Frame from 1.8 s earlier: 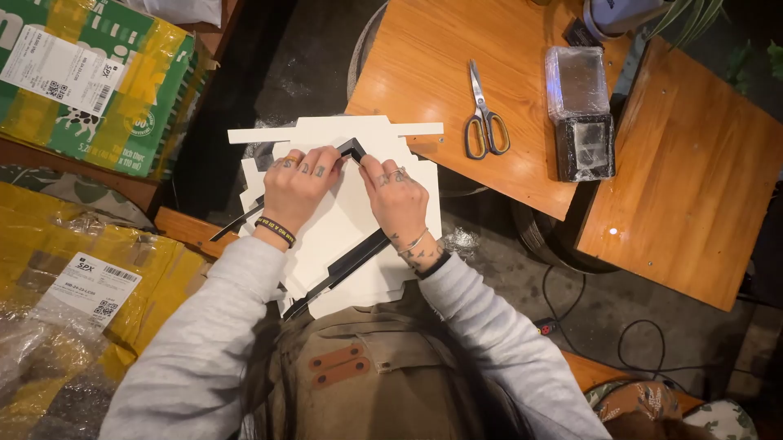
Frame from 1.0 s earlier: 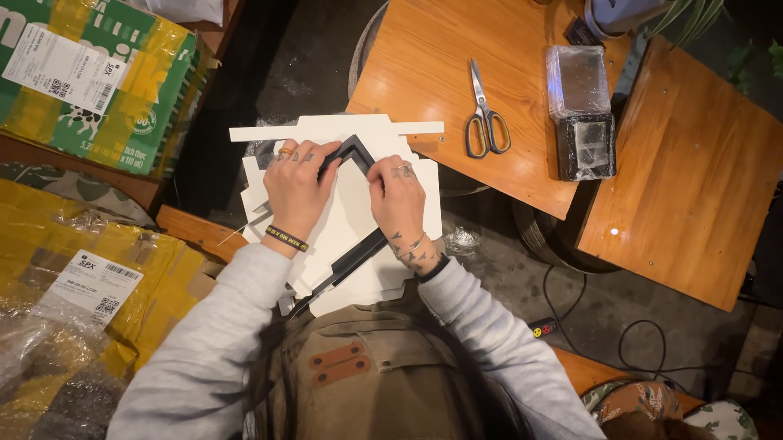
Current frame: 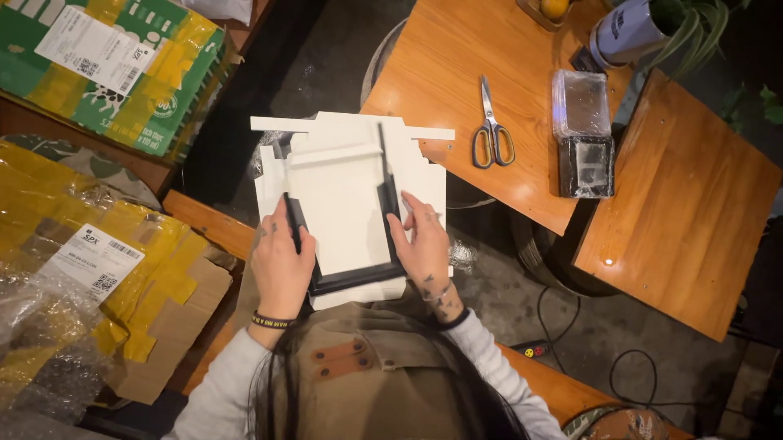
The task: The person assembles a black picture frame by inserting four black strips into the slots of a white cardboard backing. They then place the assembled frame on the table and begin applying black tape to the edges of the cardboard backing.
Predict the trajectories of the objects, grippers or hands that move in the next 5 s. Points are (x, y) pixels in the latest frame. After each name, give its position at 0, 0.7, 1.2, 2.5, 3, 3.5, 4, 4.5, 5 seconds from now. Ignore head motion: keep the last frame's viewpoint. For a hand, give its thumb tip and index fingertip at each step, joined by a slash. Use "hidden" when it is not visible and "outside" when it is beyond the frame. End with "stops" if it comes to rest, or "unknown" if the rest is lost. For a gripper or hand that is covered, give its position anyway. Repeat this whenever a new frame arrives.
left hand: (300, 230)/(281, 202) (301, 172)/(296, 166) (298, 167)/(302, 149) (323, 174)/(319, 152) (345, 192)/(339, 191) (340, 178)/(336, 186) (338, 178)/(336, 185) (347, 187)/(341, 190) (348, 185)/(342, 189)
right hand: (390, 218)/(403, 198) (392, 173)/(398, 176) (400, 170)/(402, 167) (376, 172)/(378, 164) (368, 180)/(365, 175) (375, 175)/(372, 181) (379, 174)/(371, 172) (357, 179)/(359, 182) (358, 178)/(358, 184)

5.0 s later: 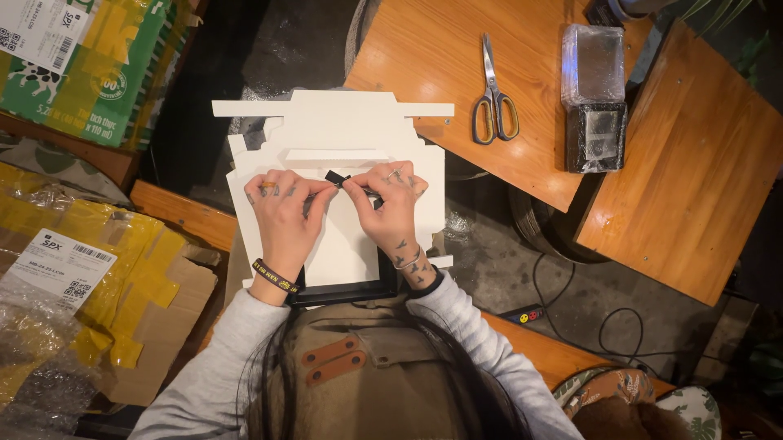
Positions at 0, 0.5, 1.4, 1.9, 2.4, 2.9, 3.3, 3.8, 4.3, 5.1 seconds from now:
left hand: (334, 184)/(327, 189) (332, 184)/(326, 189) (332, 188)/(332, 191) (334, 188)/(333, 189) (336, 189)/(336, 191) (332, 187)/(334, 187) (329, 187)/(341, 187) (337, 192)/(339, 192) (306, 200)/(282, 186) (308, 216)/(286, 212)
right hand: (345, 182)/(345, 187) (347, 185)/(346, 191) (343, 191)/(346, 196) (344, 186)/(345, 191) (345, 186)/(344, 189) (351, 187)/(353, 189) (350, 191)/(369, 171) (364, 194)/(380, 175) (382, 198)/(398, 186) (387, 208)/(405, 201)

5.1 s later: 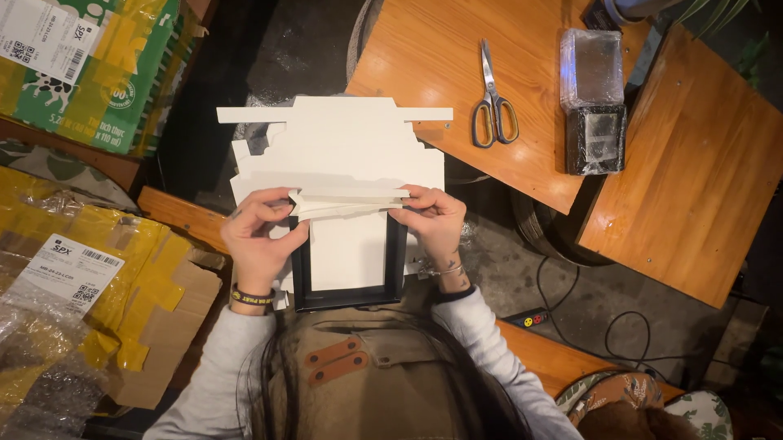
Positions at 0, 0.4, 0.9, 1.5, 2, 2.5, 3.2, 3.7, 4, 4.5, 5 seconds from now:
black cardboard box tray with white inside: (347, 249) (346, 254) (344, 254) (345, 256) (345, 253) (363, 226) (371, 225) (370, 225) (371, 225) (368, 225) (341, 204)
left hand: (311, 220)/(289, 217) (316, 214)/(296, 207) (301, 211)/(307, 212) (320, 217)/(311, 203) (318, 205)/(319, 201) (332, 193)/(330, 179) (348, 184)/(343, 173) (346, 181)/(345, 170) (346, 181)/(345, 168) (346, 176)/(345, 173) (314, 170)/(300, 156)
right hand: (388, 212)/(406, 205) (386, 210)/(404, 179) (386, 207)/(379, 204) (372, 210)/(375, 190) (369, 202)/(366, 196) (375, 177)/(376, 154) (379, 182)/(377, 179) (386, 173)/(381, 168) (376, 168)/(374, 161) (371, 176)/(381, 156) (392, 194)/(406, 190)

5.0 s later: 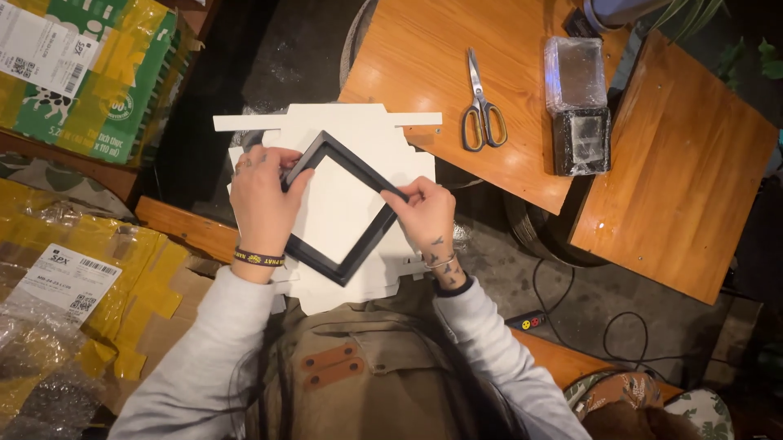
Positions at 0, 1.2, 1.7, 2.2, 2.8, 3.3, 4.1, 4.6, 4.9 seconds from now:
black cardboard box tray with white inside: (335, 208) (336, 227) (335, 226) (338, 226) (340, 225) (328, 180) (349, 212) (338, 223) (347, 221)
left hand: (308, 176)/(294, 162) (329, 174)/(328, 176) (324, 173)/(325, 174) (327, 174)/(326, 157) (298, 184)/(296, 171) (260, 187)/(248, 173) (327, 215)/(317, 185) (303, 198)/(305, 186) (306, 218)/(301, 218)
right hand: (385, 198)/(398, 194) (359, 177)/(355, 175) (356, 183)/(348, 175) (363, 184)/(363, 177) (389, 187)/(387, 171) (385, 194)/(405, 164) (435, 178)/(436, 151) (421, 189)/(426, 162) (415, 228)/(414, 207)

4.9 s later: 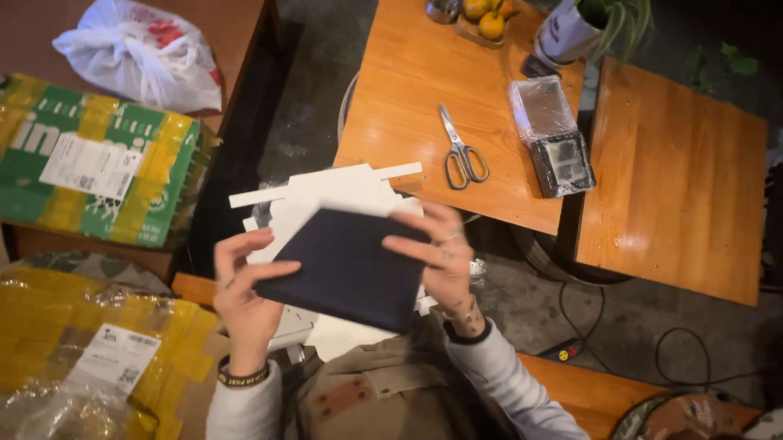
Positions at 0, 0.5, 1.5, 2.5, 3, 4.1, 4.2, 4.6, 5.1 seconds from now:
black cardboard box tray with white inside: (349, 266) (353, 260) (420, 60) stops
left hand: (299, 264)/(294, 265) (293, 292)/(271, 247) (301, 261)/(304, 239) (274, 284)/(247, 269) (273, 283)/(253, 268) (277, 280)/(251, 280) (276, 280)/(253, 281) (271, 284)/(258, 275) (267, 279)/(241, 267)
right hand: (390, 260)/(387, 242) (412, 246)/(423, 213) (448, 155)/(481, 139) (409, 249)/(429, 225) (416, 247)/(427, 226) (435, 238)/(426, 227) (437, 239)/(426, 229) (427, 252)/(432, 232) (431, 251)/(442, 237)

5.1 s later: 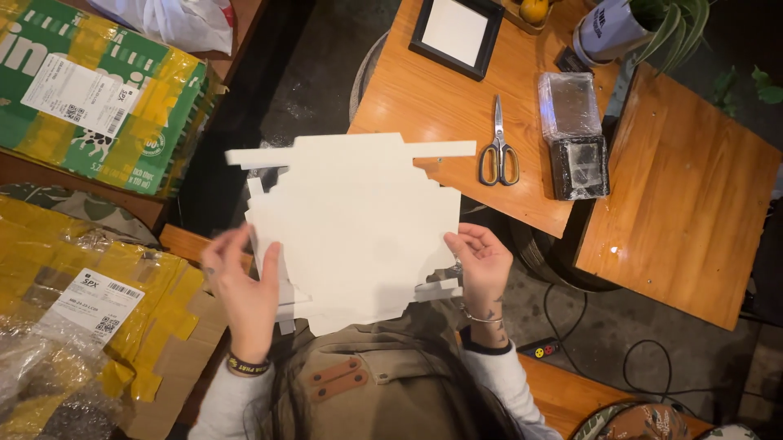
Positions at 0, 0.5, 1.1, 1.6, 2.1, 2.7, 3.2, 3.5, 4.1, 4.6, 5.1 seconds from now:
flat white die-cut cardboard sheet with black back: (356, 229) (337, 238) (343, 248) (348, 247) (349, 254) (350, 235) (346, 245) (345, 246) (352, 240) (348, 235) (347, 243)
left hand: (274, 243)/(247, 227) (325, 190)/(326, 158) (324, 197)/(332, 185) (334, 238)/(315, 186) (332, 222)/(321, 186) (331, 170)/(328, 152) (336, 197)/(338, 176) (328, 220)/(325, 180) (329, 170)/(325, 162) (326, 165)/(324, 157) (324, 206)/(328, 174)
right hand: (446, 236)/(459, 223) (442, 216)/(492, 191) (374, 182)/(369, 185) (368, 227)/(370, 175) (383, 204)/(372, 185) (359, 169)/(364, 157) (362, 186)/(352, 171) (382, 198)/(367, 170) (361, 164)/(363, 159) (356, 160)/(360, 155) (374, 188)/(356, 164)

